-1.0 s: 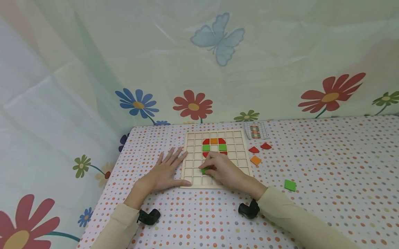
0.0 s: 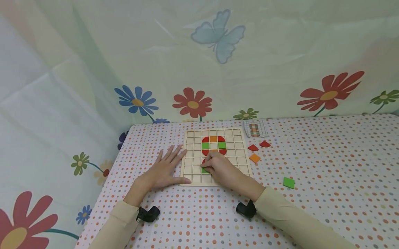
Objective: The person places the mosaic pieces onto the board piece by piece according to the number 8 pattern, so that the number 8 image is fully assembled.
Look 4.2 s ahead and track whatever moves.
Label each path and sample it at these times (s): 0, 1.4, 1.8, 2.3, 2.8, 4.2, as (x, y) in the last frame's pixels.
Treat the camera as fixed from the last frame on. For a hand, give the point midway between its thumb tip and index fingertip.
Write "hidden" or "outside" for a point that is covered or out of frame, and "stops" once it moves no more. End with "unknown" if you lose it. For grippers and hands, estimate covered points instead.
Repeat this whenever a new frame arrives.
green square tile: (289, 183) (290, 180) (290, 181) (289, 182) (251, 169) (224, 170)
right hand: (212, 168) (294, 181) (296, 180) (294, 183) (256, 171) (230, 170)

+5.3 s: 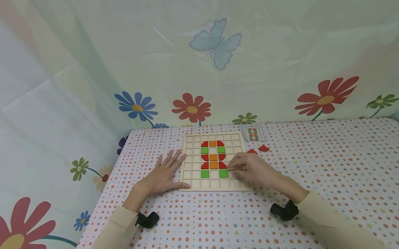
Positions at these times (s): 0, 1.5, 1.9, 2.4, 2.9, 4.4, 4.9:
red quarter-circle tile: (252, 151) (249, 153) (221, 162) (205, 183) stops
right hand: (239, 171) (255, 156) (229, 164) (211, 182) (212, 180) (248, 163) (260, 165)

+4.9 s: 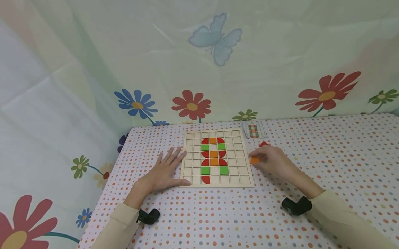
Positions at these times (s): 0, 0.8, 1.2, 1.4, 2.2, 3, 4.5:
orange square tile: (254, 161) (254, 164) (255, 164) (252, 162) (214, 180) stops
right hand: (260, 162) (262, 166) (261, 165) (258, 163) (221, 179) (223, 177) (268, 149)

